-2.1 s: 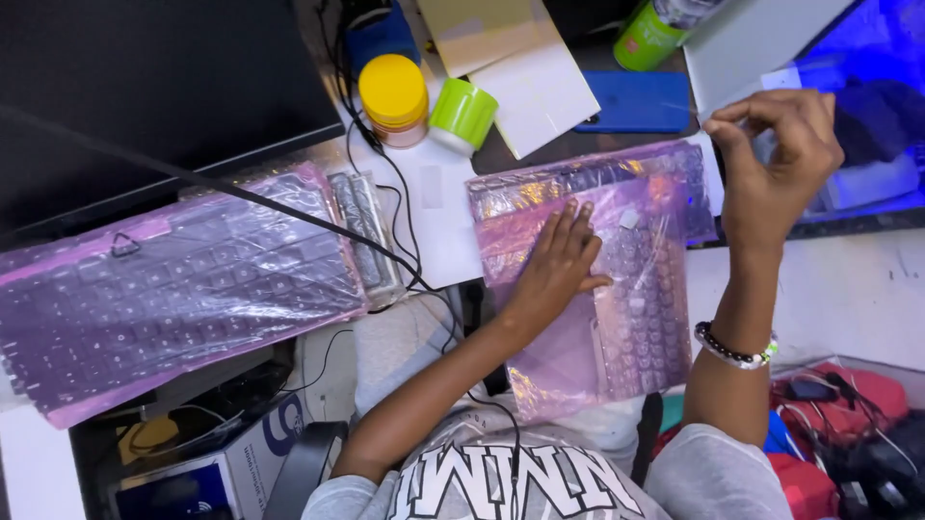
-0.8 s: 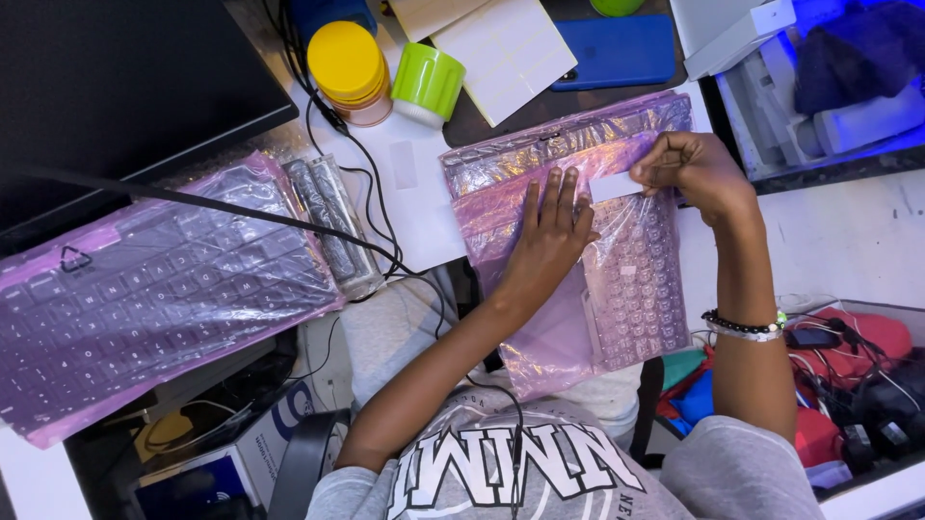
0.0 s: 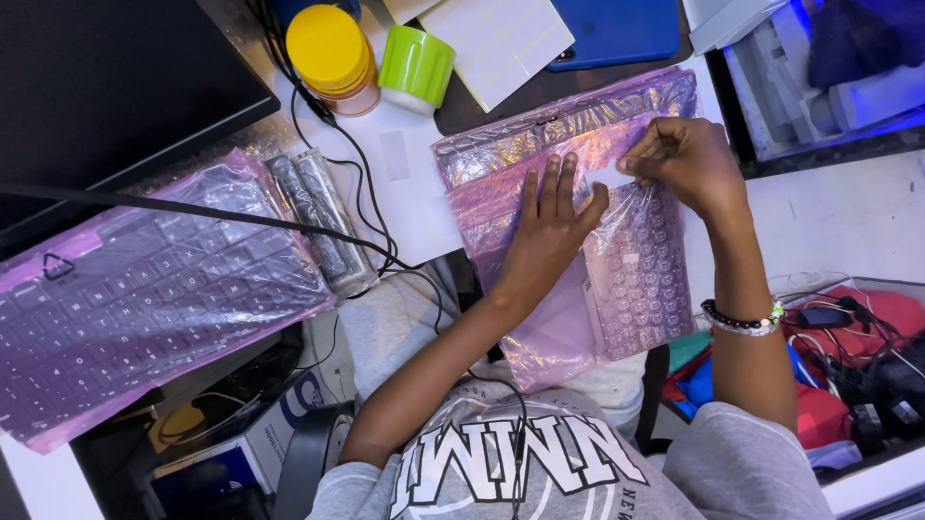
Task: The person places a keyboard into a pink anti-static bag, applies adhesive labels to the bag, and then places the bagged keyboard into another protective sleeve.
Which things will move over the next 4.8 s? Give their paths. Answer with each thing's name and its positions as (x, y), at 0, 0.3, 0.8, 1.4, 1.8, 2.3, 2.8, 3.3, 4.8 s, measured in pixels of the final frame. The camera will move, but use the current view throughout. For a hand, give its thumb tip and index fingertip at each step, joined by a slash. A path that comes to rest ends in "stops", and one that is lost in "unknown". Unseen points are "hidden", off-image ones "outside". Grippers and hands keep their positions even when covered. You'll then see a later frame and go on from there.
small keyboard in pink anti-static bag: (590, 260) (591, 258) (588, 255) (592, 255) (585, 260) (588, 261) (603, 279) (651, 225) (589, 177)
white adhesive label: (608, 178) (610, 176) (611, 174) (615, 172) (609, 179) (609, 179) (633, 183) (746, 130) (686, 159)
left hand: (599, 217)/(591, 183) (598, 216)/(593, 178) (599, 217)/(579, 188) (596, 210)/(578, 196) (598, 208)/(577, 195) (596, 221)/(572, 201) (569, 238)/(552, 210) (501, 318)/(501, 308) (492, 197)/(473, 152)
right hand: (621, 168)/(628, 157) (619, 173)/(632, 154) (637, 163)/(649, 154) (598, 166)/(652, 135) (643, 162)/(674, 145) (682, 244)/(675, 245) (694, 261)/(684, 247) (747, 244)/(730, 219) (640, 238)/(634, 214)

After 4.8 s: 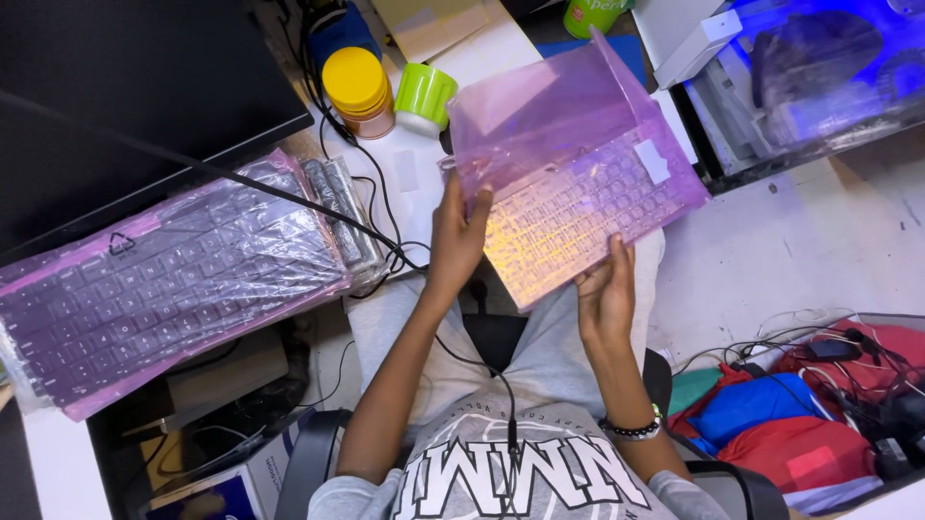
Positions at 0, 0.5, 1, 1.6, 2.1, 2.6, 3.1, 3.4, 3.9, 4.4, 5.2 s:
small keyboard in pink anti-static bag: (571, 181) (568, 178) (569, 162) (575, 171) (573, 172) (577, 171) (569, 155) (570, 187) (568, 179) (566, 184) (558, 181)
left hand: (487, 195)/(470, 160) (440, 152)/(437, 127) (555, 249)/(550, 187) (498, 172)/(491, 167) (486, 170)/(434, 136) (474, 180)/(478, 152) (513, 111)/(525, 75) (667, 58)/(679, 53) (619, 73)/(624, 81) (591, 129)/(605, 113) (588, 135)/(608, 87)
right hand: (621, 236)/(615, 217) (587, 260)/(596, 245) (604, 252)/(616, 246) (687, 101)/(684, 95) (660, 130)/(673, 110) (661, 112)/(669, 103) (645, 93)/(660, 70) (653, 102)/(651, 77) (655, 110)/(660, 96) (675, 120)/(650, 107) (649, 105)/(651, 93)

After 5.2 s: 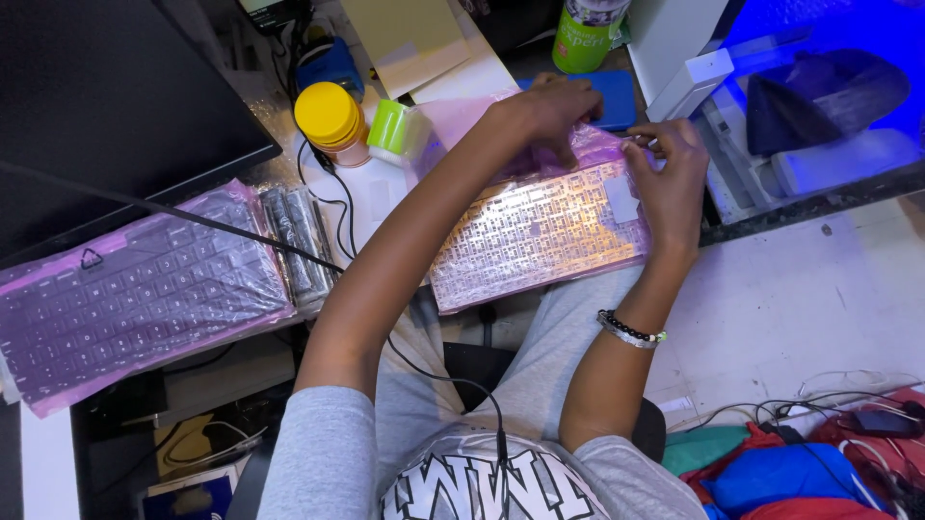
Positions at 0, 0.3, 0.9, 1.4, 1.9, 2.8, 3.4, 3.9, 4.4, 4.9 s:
small keyboard in pink anti-static bag: (535, 217) (534, 218) (535, 224) (522, 223) (520, 212) (512, 215) (508, 213) (506, 214) stops
left hand: (571, 170)/(595, 122) (558, 178)/(587, 122) (551, 180)/(589, 91) (555, 161)/(569, 100) (523, 102)/(533, 90) (394, 141)/(378, 128) (433, 175)/(416, 143) (407, 174)/(403, 151) (389, 168)/(405, 165) (391, 139)/(397, 139)
right hand: (627, 145)/(628, 133) (619, 148)/(621, 130) (582, 133)/(598, 84) (553, 156)/(573, 136) (561, 132)/(576, 137) (562, 133)/(581, 131) stops

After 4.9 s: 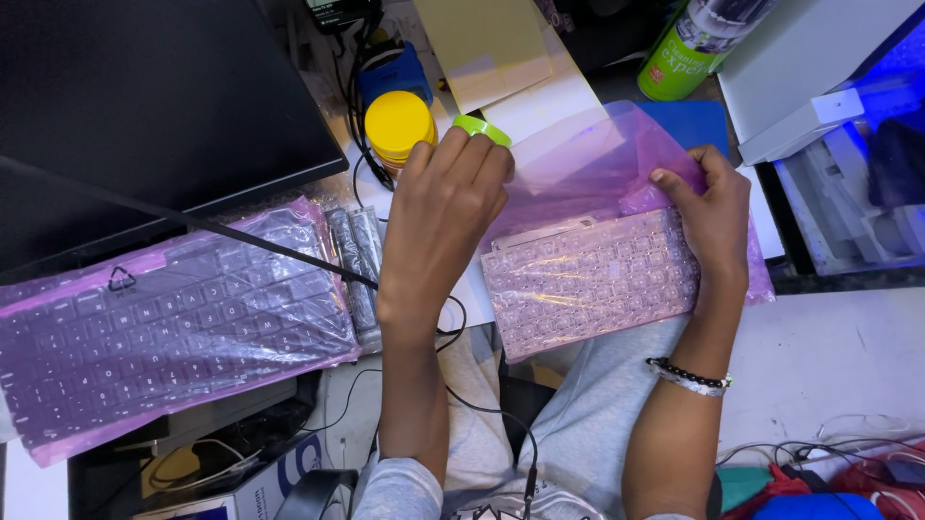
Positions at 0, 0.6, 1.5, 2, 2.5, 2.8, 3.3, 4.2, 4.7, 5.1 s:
small keyboard in pink anti-static bag: (590, 253) (592, 255) (590, 254) (591, 254) (597, 254) (601, 257) (612, 256) (601, 261) (607, 262) (616, 263)
left hand: (490, 170)/(499, 171) (494, 192)/(503, 179) (501, 169)/(478, 131) (475, 157)/(471, 142) (519, 248)/(485, 217) (514, 227)/(484, 205) (515, 217)/(546, 205) (571, 208)/(549, 119) (569, 180)/(552, 178) (595, 193)/(556, 165)
right hand: (653, 172)/(675, 170) (652, 171)/(678, 180) (659, 170)/(680, 178) (652, 178)/(679, 169) (654, 177)/(679, 168) (655, 175)/(677, 168) (653, 177)/(679, 174) (655, 180)/(681, 178) (665, 172)/(676, 171) (641, 212)/(677, 163)

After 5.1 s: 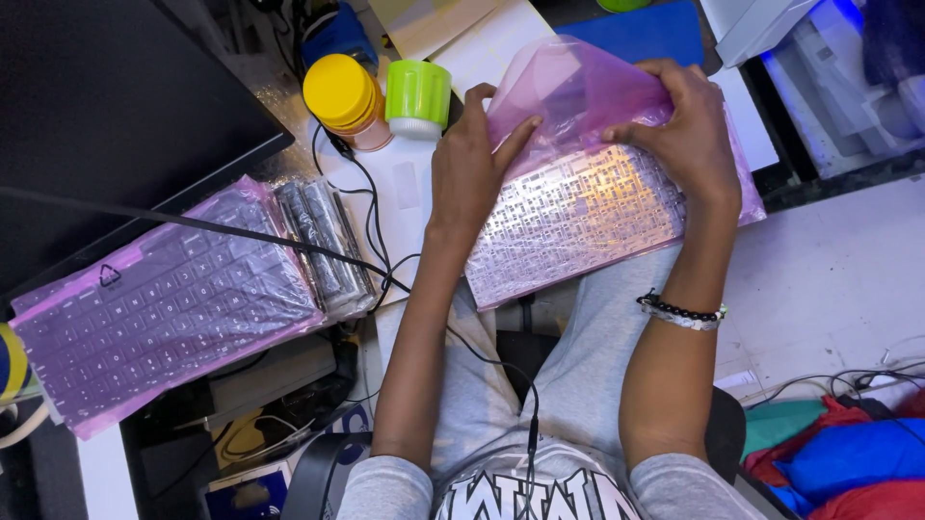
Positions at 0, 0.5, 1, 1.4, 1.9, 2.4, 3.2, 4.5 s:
small keyboard in pink anti-static bag: (575, 195) (572, 199) (572, 201) (577, 201) (578, 213) (587, 179) stops
left hand: (536, 122)/(496, 100) (482, 183)/(485, 143) (518, 191)/(488, 134) (522, 170)/(494, 149) (495, 175)/(512, 169) (478, 132)/(524, 114) (551, 221)/(524, 170) (547, 215)/(542, 205)
right hand: (598, 136)/(630, 74) (617, 134)/(629, 62) (609, 129)/(626, 64) (608, 133)/(628, 74) (638, 124)/(623, 118) (672, 123)/(650, 107) (657, 120)/(634, 94) (606, 203)/(599, 203)

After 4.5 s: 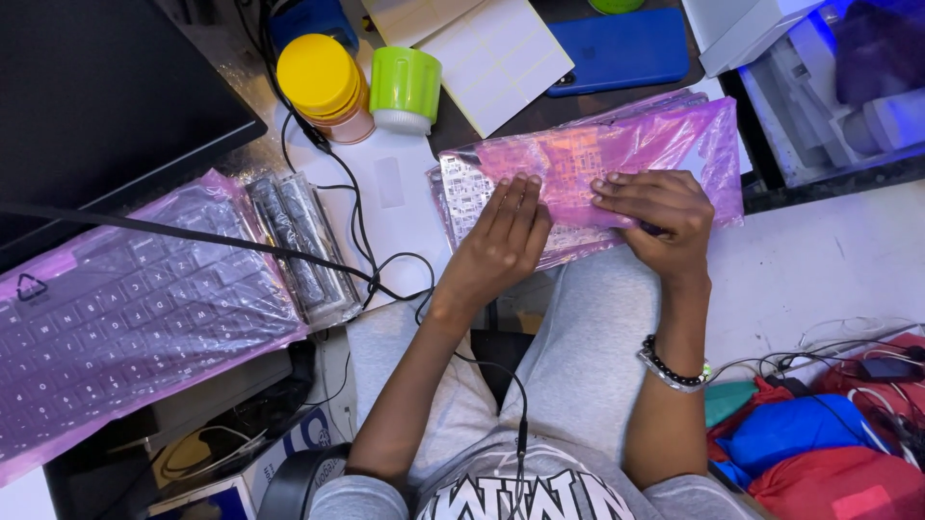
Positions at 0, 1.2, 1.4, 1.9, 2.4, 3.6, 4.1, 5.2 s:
left hand: (544, 216)/(539, 206) (539, 241)/(547, 207) (532, 236)/(551, 205) (527, 222)/(539, 205) (524, 209)/(552, 191) (556, 185)/(543, 177) (546, 197)/(549, 190) (591, 267)/(568, 199)
right hand: (605, 207)/(597, 206) (648, 245)/(619, 206) (690, 199)/(653, 180) (664, 185)/(658, 192) (676, 176)/(663, 201) (627, 167)/(642, 165) (644, 164)/(648, 181) (624, 244)/(637, 208)

